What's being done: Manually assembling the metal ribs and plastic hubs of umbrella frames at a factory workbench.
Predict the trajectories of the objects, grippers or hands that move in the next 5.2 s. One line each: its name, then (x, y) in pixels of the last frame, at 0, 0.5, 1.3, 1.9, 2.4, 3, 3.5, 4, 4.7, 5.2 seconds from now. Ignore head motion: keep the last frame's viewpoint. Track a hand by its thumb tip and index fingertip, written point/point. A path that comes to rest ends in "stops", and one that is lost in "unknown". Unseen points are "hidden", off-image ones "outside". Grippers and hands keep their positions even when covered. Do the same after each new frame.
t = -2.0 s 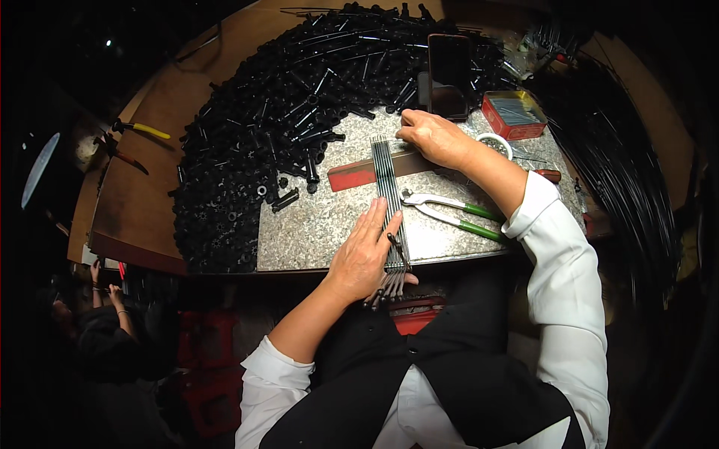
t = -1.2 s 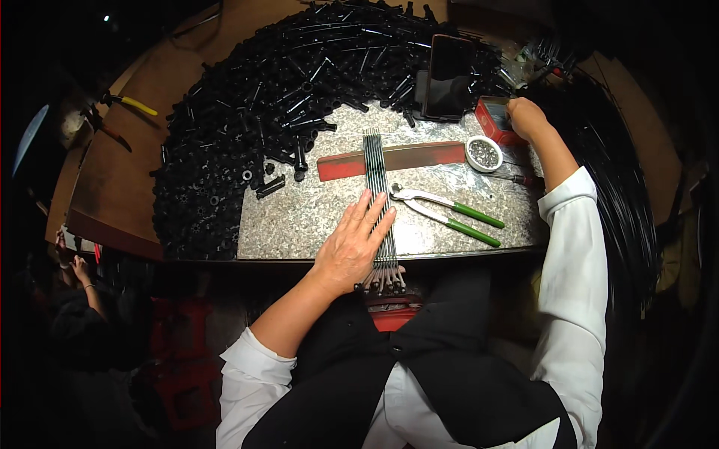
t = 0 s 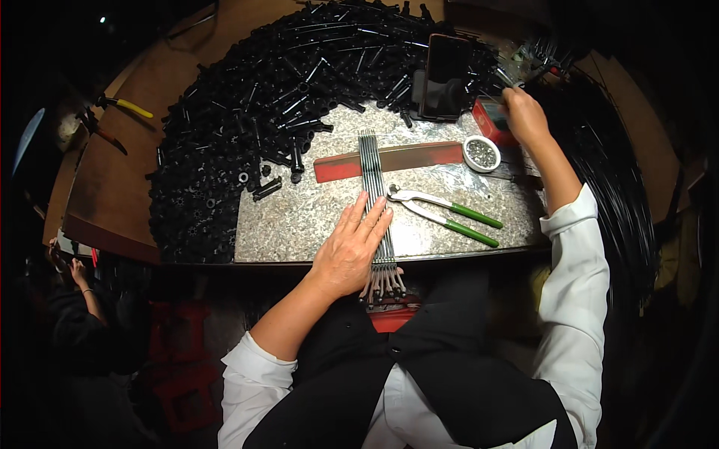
bundle of metal umbrella ribs: (376, 207) (373, 208) hidden hidden hidden (373, 208) (374, 208) (370, 220) (374, 252) (375, 250)
thin metal wire: (504, 79) (414, 119) (380, 134) (373, 136) (368, 136) hidden hidden hidden hidden hidden
right hand: (500, 106)/(502, 102) (428, 127)/(421, 122) (406, 137)/(391, 128) (397, 138)/(382, 128) (395, 137)/(381, 128) (472, 108)/(462, 100) (511, 111)/(510, 112) (513, 133)/(509, 128) (500, 256)/(470, 240) (494, 256)/(466, 240)

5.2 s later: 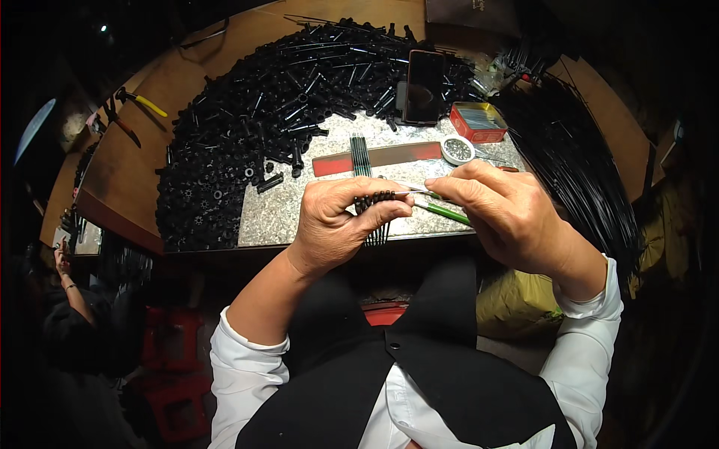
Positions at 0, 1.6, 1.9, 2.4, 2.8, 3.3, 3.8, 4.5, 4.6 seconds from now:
left hand: (401, 208)/(405, 193) (405, 229)/(401, 185) (396, 228)/(393, 179) (380, 206)/(383, 187) (390, 209)/(391, 190) (391, 214)/(387, 186) (379, 217)/(375, 189) (387, 210)/(389, 194) (388, 212)/(389, 194)
right hand: (464, 200)/(437, 180) (453, 195)/(436, 177) (452, 189)/(440, 171) (454, 188)/(440, 170) (452, 190)/(440, 172) (455, 188)/(441, 171) (454, 187)/(442, 172) (456, 195)/(435, 178) (452, 197)/(431, 178)

